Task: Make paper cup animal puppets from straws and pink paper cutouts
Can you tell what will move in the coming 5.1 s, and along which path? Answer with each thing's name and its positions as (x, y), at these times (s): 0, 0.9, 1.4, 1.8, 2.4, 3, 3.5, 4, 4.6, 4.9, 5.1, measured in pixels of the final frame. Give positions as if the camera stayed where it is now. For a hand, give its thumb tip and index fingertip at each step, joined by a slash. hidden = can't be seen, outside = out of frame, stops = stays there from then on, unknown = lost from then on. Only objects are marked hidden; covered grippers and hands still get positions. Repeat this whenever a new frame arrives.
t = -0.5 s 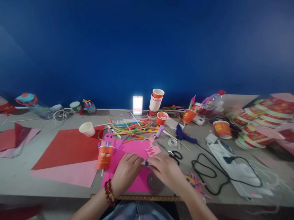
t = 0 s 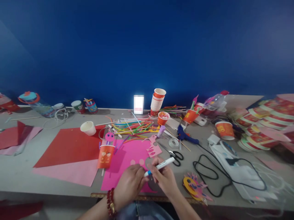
white marker with blue tip: (160, 166) (161, 159) (154, 160) (153, 160) (153, 160) (154, 160) (154, 160) (156, 159) (153, 160) stops
left hand: (147, 175)/(145, 180) (136, 177)/(143, 173) (135, 175)/(144, 169) stops
right hand: (148, 164)/(153, 171) (150, 159)/(151, 161) (144, 159)/(145, 163) (144, 159)/(144, 163) (145, 159)/(146, 163) (145, 158)/(147, 163) (146, 159)/(147, 163) (147, 159)/(148, 163) (143, 159)/(145, 163) stops

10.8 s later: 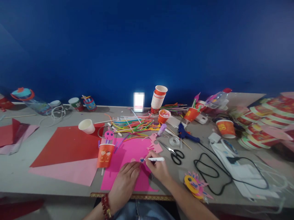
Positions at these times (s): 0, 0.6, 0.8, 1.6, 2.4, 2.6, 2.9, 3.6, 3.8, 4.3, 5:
white marker with blue tip: (156, 159) (155, 159) (155, 159) (160, 158) (153, 164) (152, 163) (151, 164) (150, 163) (151, 164) stops
small light pink paper circle: (133, 160) (133, 160) (133, 160) (133, 160) (138, 164) stops
left hand: (137, 173)/(144, 169) (137, 174)/(143, 168) (137, 174)/(143, 169) (128, 173)/(135, 168) (134, 180)/(141, 174) (134, 180)/(142, 174) (134, 180)/(141, 174) (134, 180)/(141, 175) (134, 180)/(141, 174) stops
right hand: (146, 158)/(147, 162) (146, 157)/(147, 162) (146, 157)/(148, 162) (149, 155)/(150, 156) (144, 162)/(146, 166) (142, 162)/(144, 166) (141, 163)/(143, 166) (142, 163)/(144, 166) stops

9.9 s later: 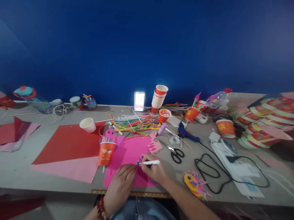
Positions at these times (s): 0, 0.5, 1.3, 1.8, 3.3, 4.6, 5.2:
white marker with blue tip: (151, 163) (151, 162) (151, 162) (152, 162) (164, 161) (163, 174) (195, 171)
white marker cap: hidden hidden hidden hidden hidden (145, 180) (185, 157)
left hand: (133, 176)/(140, 170) (132, 176)/(140, 170) (132, 176)/(140, 170) (133, 176)/(140, 169) (132, 174)/(138, 168) (142, 182)/(149, 164) (136, 171)/(137, 162)
right hand: (142, 162)/(144, 165) (143, 162)/(145, 165) (142, 162)/(144, 165) (143, 162)/(145, 165) (152, 158)/(153, 161) unknown

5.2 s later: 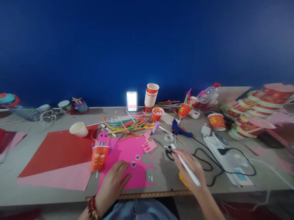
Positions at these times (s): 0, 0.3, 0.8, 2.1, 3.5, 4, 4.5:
white marker with blue tip: (187, 169) (187, 156) (183, 157) stops
white marker cap: (178, 155) (185, 144) (183, 146) stops
left hand: (131, 174)/(132, 164) (128, 170)/(130, 162) (132, 166)/(134, 162) (130, 168)/(135, 167) (128, 161)/(133, 163) stops
right hand: (176, 159)/(171, 153) (192, 156)/(181, 146) (167, 159)/(161, 156) (144, 169)/(137, 164) (143, 158)/(140, 158) (143, 159)/(139, 160) (139, 162)/(136, 161)

